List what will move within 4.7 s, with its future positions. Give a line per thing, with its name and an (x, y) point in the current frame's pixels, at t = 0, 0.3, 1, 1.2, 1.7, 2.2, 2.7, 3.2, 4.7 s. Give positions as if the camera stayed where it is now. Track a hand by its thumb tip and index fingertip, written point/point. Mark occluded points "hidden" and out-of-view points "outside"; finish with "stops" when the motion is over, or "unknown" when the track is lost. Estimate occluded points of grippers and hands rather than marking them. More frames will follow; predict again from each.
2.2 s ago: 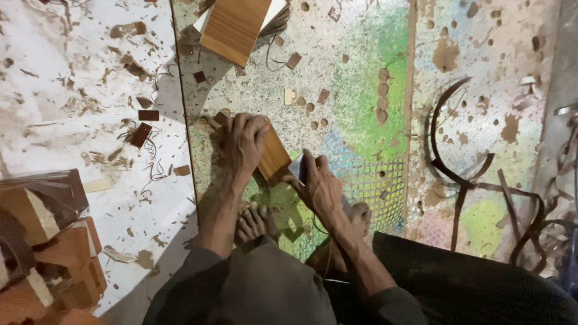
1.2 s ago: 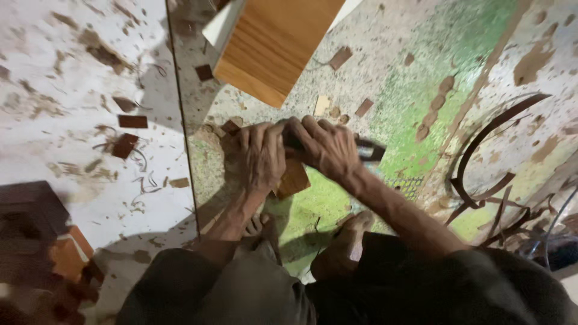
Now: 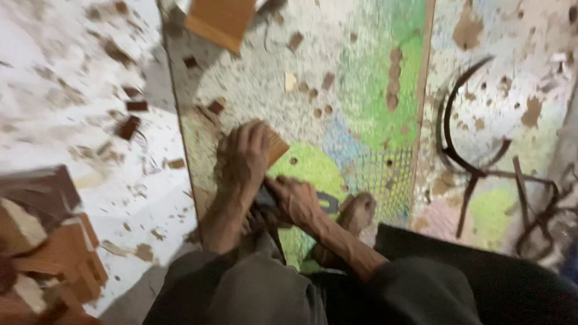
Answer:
wood-grain laminated block: (257, 155) (252, 157) (254, 169) (253, 166) (257, 156) (250, 161) (270, 140) (270, 142) (265, 127)
black slotted metal blade: (303, 199) (319, 178) (327, 160) (314, 178) (320, 138) (316, 129) (322, 175) (315, 121) (299, 168)
left hand: (269, 133)/(262, 118) (268, 138)/(270, 122) (272, 151)/(273, 136) (274, 150)/(276, 134) (275, 143)/(276, 132) (222, 158)/(213, 148) (265, 112)/(267, 101) (261, 109)/(265, 100) (265, 95)/(267, 87)
right hand: (271, 193)/(267, 171) (285, 164)/(305, 143) (284, 165)/(291, 143) (280, 164)/(296, 147) (286, 154)/(281, 129) (279, 154)/(274, 129) (285, 163)/(299, 147) (271, 120)/(272, 97) (272, 140)/(273, 120)

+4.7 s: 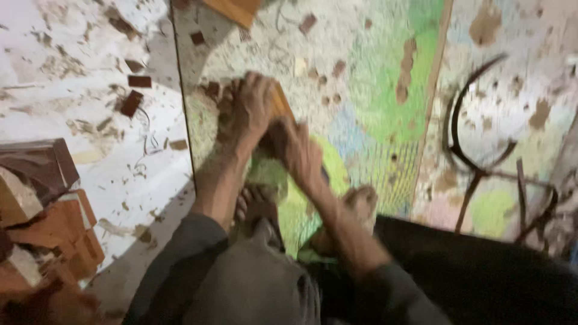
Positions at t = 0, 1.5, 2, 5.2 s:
wood-grain laminated block: (271, 113) outside outside outside
black slotted metal blade: (303, 158) (331, 179) (329, 178) hidden
left hand: (274, 80)/(276, 72) outside (263, 51)/outside (373, 192)/(391, 140)
right hand: (277, 128)/(279, 107) (367, 141)/(353, 146) (364, 141)/(348, 148) (331, 94)/(323, 103)

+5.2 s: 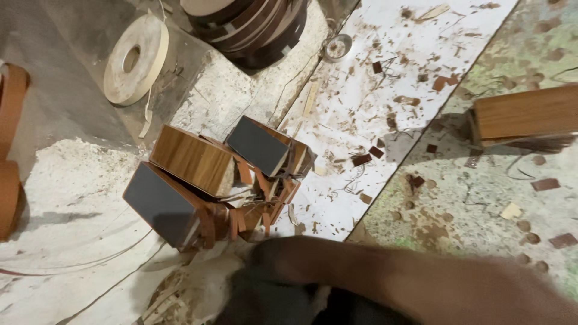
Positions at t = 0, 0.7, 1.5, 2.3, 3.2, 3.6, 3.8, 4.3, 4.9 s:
black slotted metal blade: hidden (434, 274) (431, 309) (476, 296) outside (476, 293) (477, 288) (526, 310) (496, 317)
dark gray laminated block: (256, 145) (267, 145) (417, 205) (416, 259) (424, 253) (424, 252) (424, 252) (419, 253) (461, 222)
left hand: outside (255, 166)/(273, 119) (426, 245)/(441, 189) (439, 269)/(433, 266) (435, 252)/(442, 249) (443, 253)/(441, 244) (442, 256)/(442, 247) (442, 294)/(452, 253) (418, 244)/(423, 218)
right hand: (547, 277)/(528, 279) (506, 268)/(469, 255) (433, 302)/(408, 295) (481, 306)/(484, 298) outside (481, 301)/(485, 299) (484, 296)/(485, 293) (551, 316)/(550, 314) (485, 300)/(483, 289)

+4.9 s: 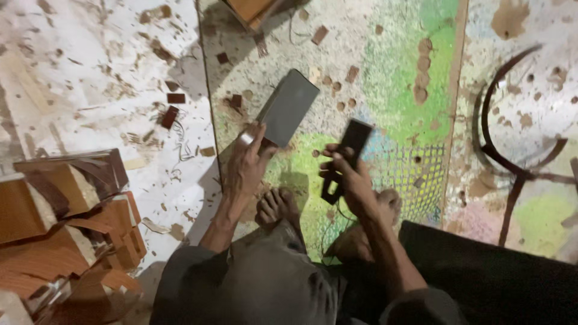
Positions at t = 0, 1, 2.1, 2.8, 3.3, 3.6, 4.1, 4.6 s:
black slotted metal blade: (346, 161) (389, 83) (401, 92) (338, 166) (341, 122) (326, 96) (335, 157) (334, 138)
dark gray laminated block: (285, 109) (287, 113) (293, 111) (293, 138) (294, 150) (293, 145) (280, 140) (263, 148)
left hand: (272, 152)/(260, 128) (274, 136)/(259, 87) (312, 81)/(297, 60) (291, 109)/(294, 99) (297, 126)/(295, 115) (290, 123)/(285, 117) (279, 117)/(279, 110) (291, 143)/(286, 125)
right hand: (334, 156)/(329, 147) (355, 115)/(355, 108) (418, 110)/(425, 94) (300, 144)/(317, 128) (301, 130)/(303, 106) (298, 127)/(286, 112) (292, 150)/(305, 129) (292, 147)/(293, 119)

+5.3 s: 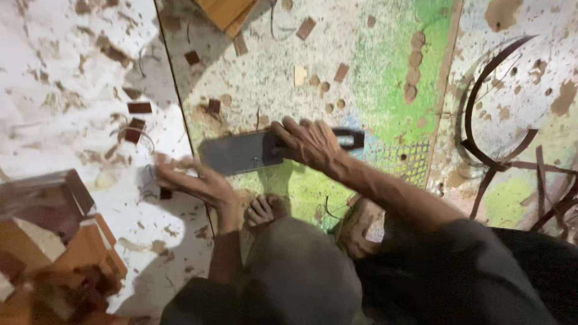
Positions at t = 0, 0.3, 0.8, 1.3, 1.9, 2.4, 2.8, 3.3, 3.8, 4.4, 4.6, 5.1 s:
black slotted metal blade: (318, 140) (328, 177) (315, 108) (311, 155) (351, 81) (324, 81) (308, 126) (406, 129) (323, 180) (317, 159) (320, 120) (325, 145)
dark gray laminated block: (241, 152) (266, 132) (268, 133) (261, 122) (267, 124) (274, 118) (273, 116) (273, 118) (274, 141) (274, 150) (279, 150) (266, 144)
left hand: (196, 152)/(173, 144) (261, 101)/(259, 88) (254, 100)/(261, 83) (256, 92)/(230, 65) (285, 164)/(273, 126) (286, 158)/(272, 119) (282, 150)/(272, 115) (291, 100)/(285, 68) (280, 111)/(273, 102) (269, 121)/(275, 110) (268, 117)/(266, 104) (256, 114)/(252, 111)
right hand: (277, 154)/(277, 128) (287, 169)/(300, 147) (260, 106)/(271, 82) (287, 142)/(299, 126) (380, 81)/(376, 80) (300, 112)/(302, 105) (296, 141)/(298, 133) (403, 103)/(408, 87) (286, 163)/(303, 139) (277, 141)/(294, 123) (274, 130)/(281, 106) (282, 137)/(297, 116)

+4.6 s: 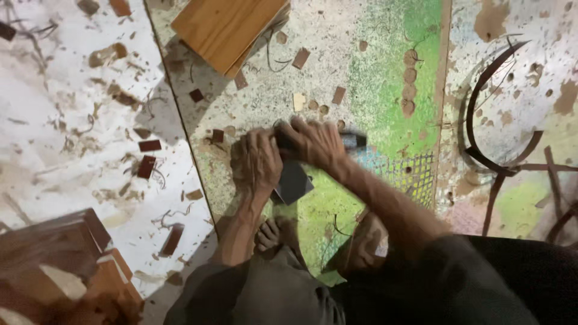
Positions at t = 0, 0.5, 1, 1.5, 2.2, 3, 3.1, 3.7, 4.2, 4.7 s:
black slotted metal blade: (322, 139) (329, 163) (332, 145) (324, 176) (326, 166) (321, 185) (325, 181) (301, 124) (314, 190) (286, 98)
dark gray laminated block: (284, 172) (271, 168) (274, 170) (255, 174) (246, 178) (250, 152) (249, 155) (253, 158) (252, 147) (249, 156)
left hand: (272, 141)/(268, 129) (260, 140)/(255, 137) (266, 153)/(261, 141) (269, 150)/(271, 139) (276, 168)/(274, 161) (232, 123)/(227, 117) (234, 124)/(231, 118) (239, 127)/(242, 114) (232, 115)/(239, 106) (236, 123)/(217, 97)
right hand: (278, 153)/(283, 129) (287, 159)/(299, 138) (289, 162)/(288, 137) (282, 168)/(295, 146) (284, 180)/(287, 153) (281, 180)/(291, 163) (283, 180)/(290, 161) (249, 132)/(256, 112) (270, 178)/(280, 158) (270, 96)/(274, 82)

